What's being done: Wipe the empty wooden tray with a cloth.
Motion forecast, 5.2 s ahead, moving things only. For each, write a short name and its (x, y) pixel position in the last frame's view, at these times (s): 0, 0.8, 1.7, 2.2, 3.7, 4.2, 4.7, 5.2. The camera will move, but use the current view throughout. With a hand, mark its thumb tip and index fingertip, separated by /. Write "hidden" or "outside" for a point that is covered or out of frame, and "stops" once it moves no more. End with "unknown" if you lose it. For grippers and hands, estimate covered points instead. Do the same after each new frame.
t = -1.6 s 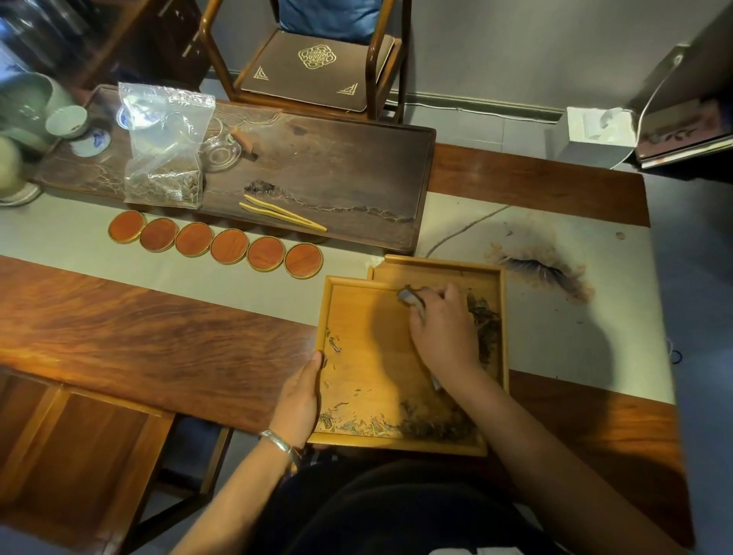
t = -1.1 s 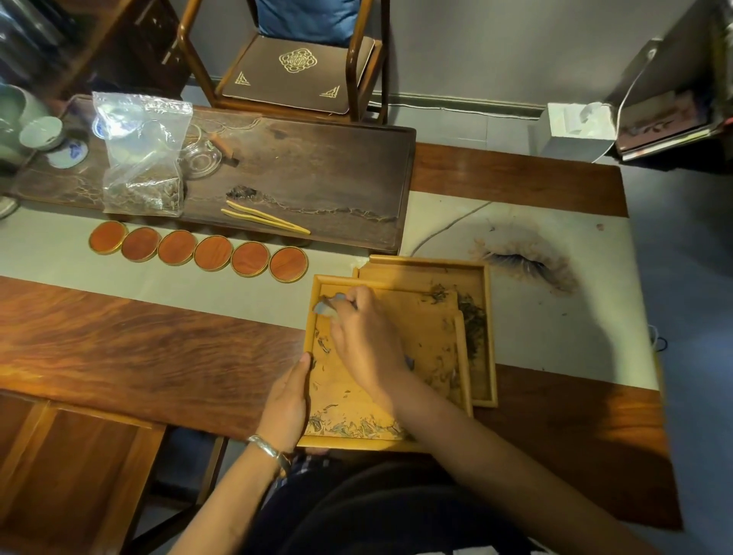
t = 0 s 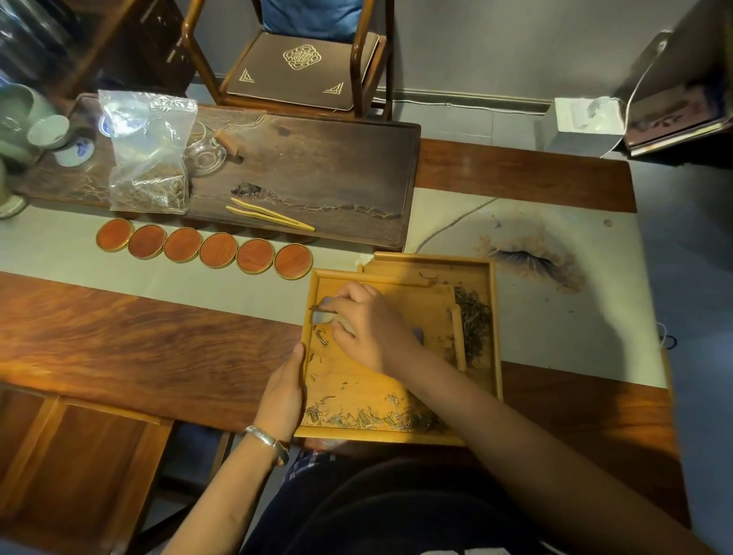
square wooden tray: (384, 358) (389, 344) (390, 337) (390, 332) (351, 338) (370, 338) (375, 348) (377, 345)
folded grey-blue cloth: (332, 316) (362, 346) (379, 343) (389, 341) (456, 367) (473, 374) (456, 312) (410, 357)
left hand: (297, 343)/(323, 358) (307, 335)/(331, 338) unknown
right hand: (335, 318)/(324, 301) (334, 361)/(314, 355) unknown

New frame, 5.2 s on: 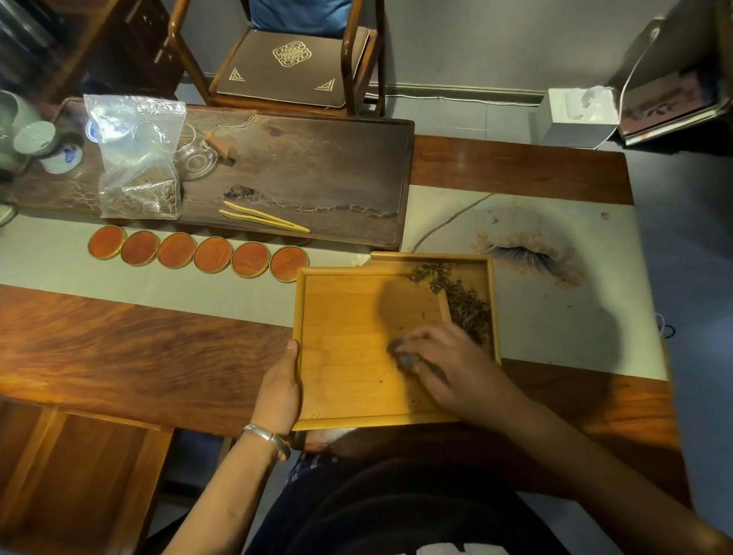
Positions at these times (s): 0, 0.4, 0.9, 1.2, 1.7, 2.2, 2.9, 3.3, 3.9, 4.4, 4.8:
folded grey-blue cloth: (410, 359) (397, 395) (418, 322) (354, 415) (410, 337) (348, 377) (380, 389) (417, 340) (437, 307) (432, 383) (455, 398)
left hand: (291, 339)/(313, 357) (297, 342)/(316, 358) (293, 343)/(317, 362) (291, 340)/(315, 361) (292, 340)/(311, 348) (295, 343)/(312, 336) (291, 334)/(311, 348) (283, 339)/(303, 349) (281, 340)/(305, 360) (287, 336)/(308, 353) (283, 336)/(304, 351)
right hand: (417, 364)/(394, 344) (409, 400)/(396, 392) (425, 321)/(409, 303) (372, 414)/(342, 404) (414, 336)/(400, 316) (366, 387)/(340, 363) (395, 394)/(370, 372) (423, 341)/(408, 322) (435, 303)/(422, 286) (433, 382)/(413, 370) (449, 398)/(429, 392)

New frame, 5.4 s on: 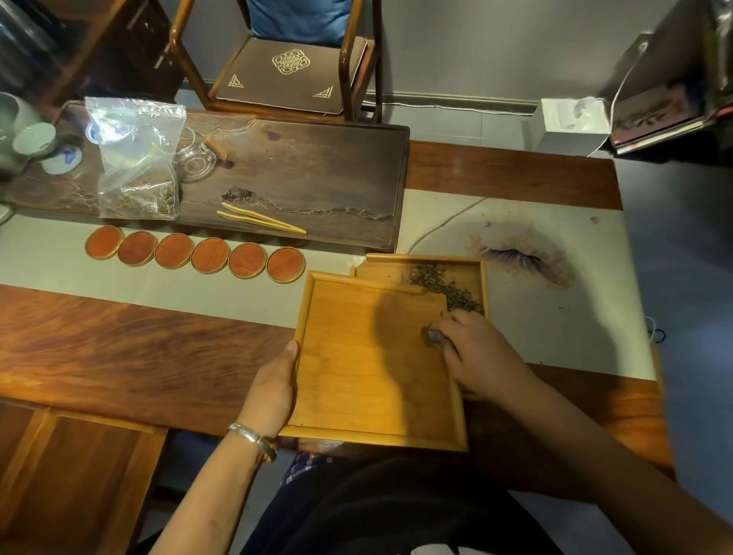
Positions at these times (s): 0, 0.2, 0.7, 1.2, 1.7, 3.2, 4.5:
square wooden tray: (374, 362) (374, 366) (370, 354) (373, 367) (379, 361) (368, 362) (342, 332)
folded grey-blue cloth: (434, 335) (440, 307) (437, 377) (438, 318) (371, 301) (449, 328) (348, 223)
left hand: (291, 337)/(312, 358) (290, 341)/(311, 360) (285, 337)/(302, 357) (288, 343)/(311, 364) (295, 340)/(317, 351) (283, 342)/(307, 364) (251, 328)/(281, 340)
right hand: (437, 335)/(428, 328) (444, 305)/(431, 298) (429, 379)/(412, 367) (437, 317)/(426, 307) (378, 304)/(369, 289) (437, 295)/(430, 281) (347, 242)/(343, 226)

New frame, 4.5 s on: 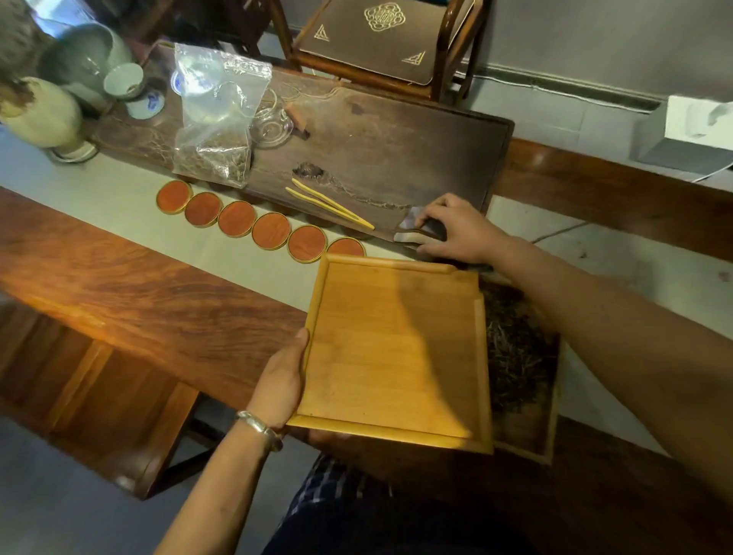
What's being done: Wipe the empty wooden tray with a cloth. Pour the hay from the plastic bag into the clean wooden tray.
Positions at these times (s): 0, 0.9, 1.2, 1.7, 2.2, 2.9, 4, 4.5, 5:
square wooden tray: (395, 352) (406, 328) (399, 329) (322, 320) (310, 341) (298, 340) stops
folded grey-blue cloth: (421, 227) (451, 233) stops
clear plastic zip bag: (218, 117) (218, 117) (218, 117) (218, 117) (218, 117) (218, 117) (206, 130) (238, 272) (281, 320)
left hand: (303, 328)/(330, 346) (317, 293)/(339, 312) (310, 289)/(330, 312) (234, 295)/(236, 316) (234, 321)/(227, 330) (193, 244)/(193, 234) (191, 190)/(193, 163) (210, 331)/(220, 286) (230, 375)/(248, 329)
right hand: (417, 250)/(416, 230) (524, 250)/(511, 265) (473, 335)/(472, 330) (365, 340)/(372, 341) (346, 351)/(345, 353) (321, 281)/(335, 275) (218, 184)/(216, 174) (240, 337)/(247, 332) (319, 238)/(343, 218)

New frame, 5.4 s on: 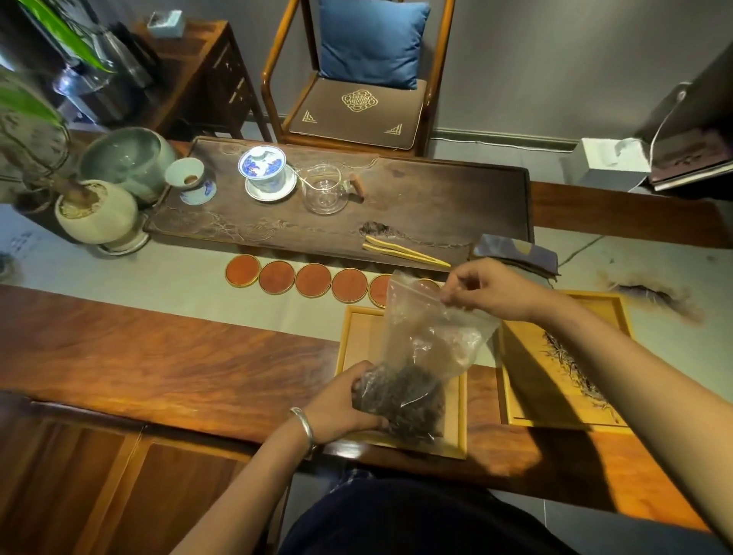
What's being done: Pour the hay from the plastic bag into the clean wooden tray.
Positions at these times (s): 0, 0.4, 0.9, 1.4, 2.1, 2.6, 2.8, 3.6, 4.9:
clear plastic zip bag: (424, 358) (426, 336) (438, 331) (433, 350) (421, 336) (423, 332) (422, 334) (425, 332) (402, 419)
left hand: (388, 424)/(386, 375) (382, 385)/(365, 321) (437, 292)/(436, 313) (418, 315)/(421, 329) (379, 305)/(383, 320) (389, 302)/(393, 320) (360, 276)/(375, 322) (401, 397)/(402, 313) (364, 449)/(355, 468)
right hand: (443, 297)/(440, 302) (450, 319)/(456, 319) (426, 310)/(435, 314) (425, 324)/(427, 338) (468, 320)/(480, 336) (407, 403)/(429, 331) (397, 373)/(407, 347) (427, 378)/(421, 348) (407, 467)/(417, 447)

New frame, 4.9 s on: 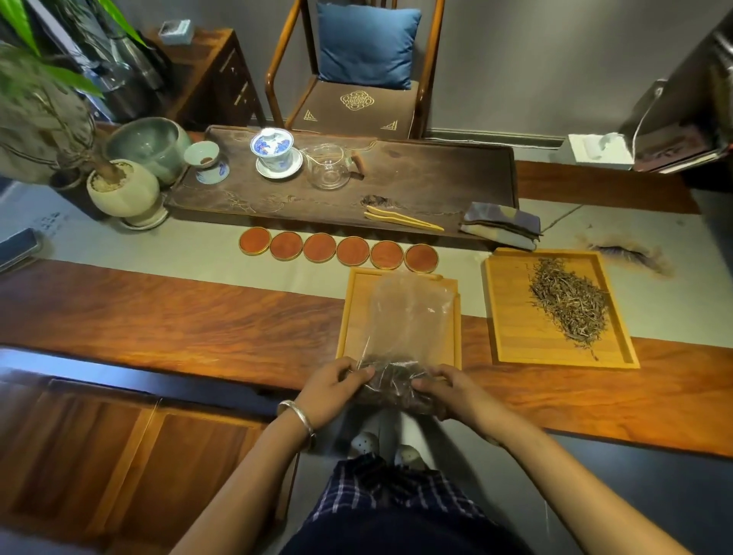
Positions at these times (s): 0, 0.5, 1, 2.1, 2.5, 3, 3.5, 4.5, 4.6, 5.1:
clear plastic zip bag: (403, 343) (395, 339) (393, 332) (400, 297) (405, 285) (403, 269) (411, 275) (388, 310) (379, 305) (298, 236)
left hand: (371, 370)/(363, 387) (367, 347)/(354, 374) (371, 330)/(355, 352) (385, 277)/(365, 296) (388, 257)/(370, 283) (382, 240)/(368, 271) (339, 218)/(366, 275) (360, 308)/(363, 294) (345, 297)/(347, 290) (262, 236)/(264, 232)
right hand: (408, 383)/(417, 374) (413, 354)/(413, 362) (414, 354)/(436, 331) (444, 281)/(444, 284) (450, 263)/(448, 268) (453, 238)/(449, 249) (465, 255)/(463, 262) (431, 315)/(427, 315) (417, 307)/(415, 310) (332, 236)/(336, 232)

